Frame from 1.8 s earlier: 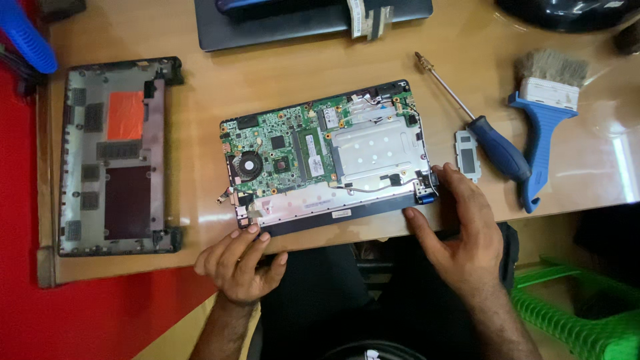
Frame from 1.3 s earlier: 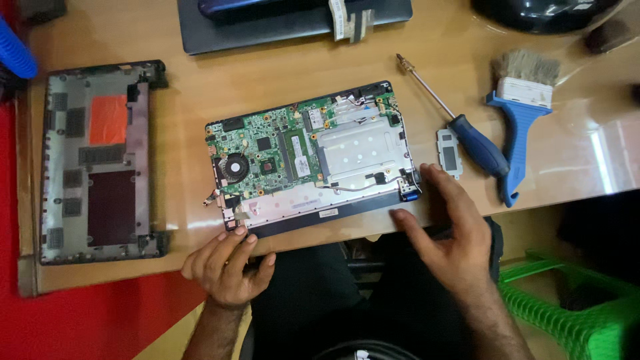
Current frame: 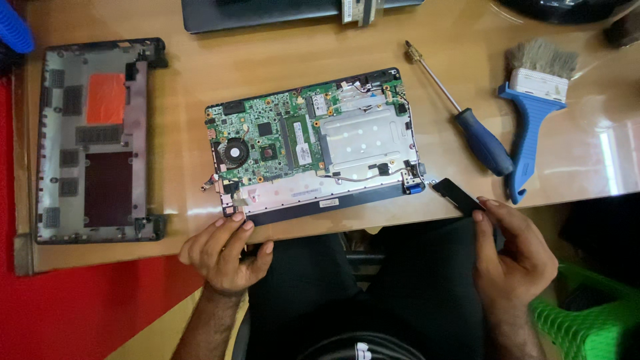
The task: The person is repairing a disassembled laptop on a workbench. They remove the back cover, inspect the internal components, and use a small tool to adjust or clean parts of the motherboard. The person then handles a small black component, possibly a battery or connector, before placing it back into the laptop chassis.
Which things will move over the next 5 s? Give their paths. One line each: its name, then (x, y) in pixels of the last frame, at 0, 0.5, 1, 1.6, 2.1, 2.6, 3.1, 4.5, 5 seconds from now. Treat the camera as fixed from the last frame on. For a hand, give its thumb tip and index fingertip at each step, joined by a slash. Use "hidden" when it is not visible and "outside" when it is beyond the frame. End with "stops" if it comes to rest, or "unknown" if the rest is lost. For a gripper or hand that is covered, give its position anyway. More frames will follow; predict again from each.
small black and silver plate: (458, 197) (469, 204) (454, 180) (440, 166) (441, 168) stops
left hand: (270, 244)/(250, 226) (271, 244)/(250, 225) (271, 244)/(251, 225) (272, 247)/(253, 227) (272, 247)/(252, 228) (272, 248)/(239, 231) (270, 246)/(221, 237) (269, 247)/(242, 246) (268, 246)/(243, 242)
right hand: (481, 212)/(488, 204) (489, 213)/(503, 202) (477, 188)/(500, 173) (460, 175)/(477, 156) (461, 179)/(481, 155) (463, 180)/(486, 155) stops

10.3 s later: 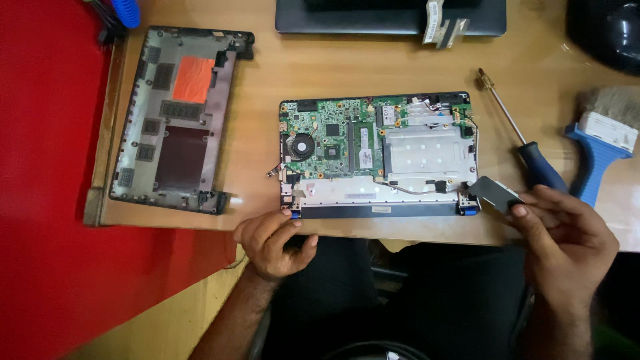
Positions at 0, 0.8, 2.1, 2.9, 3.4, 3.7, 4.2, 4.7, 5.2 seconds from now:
small black and silver plate: (496, 195) (489, 176) (419, 147) (419, 190) (406, 210) (523, 176) (508, 166) stops
left hand: (317, 239)/(297, 224) (323, 239)/(303, 224) (320, 235)/(308, 223) (319, 235)/(305, 222) (321, 238)/(302, 224) (316, 245)/(297, 222) (332, 201)/(311, 148) (420, 85)/(388, 78) (415, 73)/(376, 93)
right hand: (518, 210)/(539, 191) (520, 196)/(533, 193) (422, 167)/(427, 139) (434, 209)/(436, 177) (434, 235)/(435, 213) (528, 200)/(547, 184) (517, 196)/(532, 177) (385, 250)/(385, 227) (377, 221)/(371, 214)

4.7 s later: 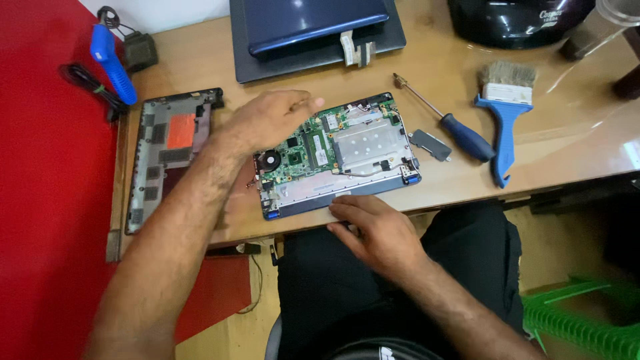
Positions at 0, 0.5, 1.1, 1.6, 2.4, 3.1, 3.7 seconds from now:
laptop with exposed motherboard: (333, 156) (333, 156) (330, 152) (328, 146) (326, 145) (327, 167) (327, 166)
left hand: (320, 96)/(309, 99) (323, 90)/(308, 112) (337, 89)/(307, 110) (350, 73)/(325, 110) (343, 54)/(336, 88) (315, 41)/(308, 122) (302, 125)/(303, 128)
right hand: (334, 225)/(331, 207) (326, 205)/(321, 202) (326, 204)/(319, 201) (326, 202)/(320, 198) (326, 207)/(323, 199) (322, 135)/(334, 122) (324, 135)/(333, 118)

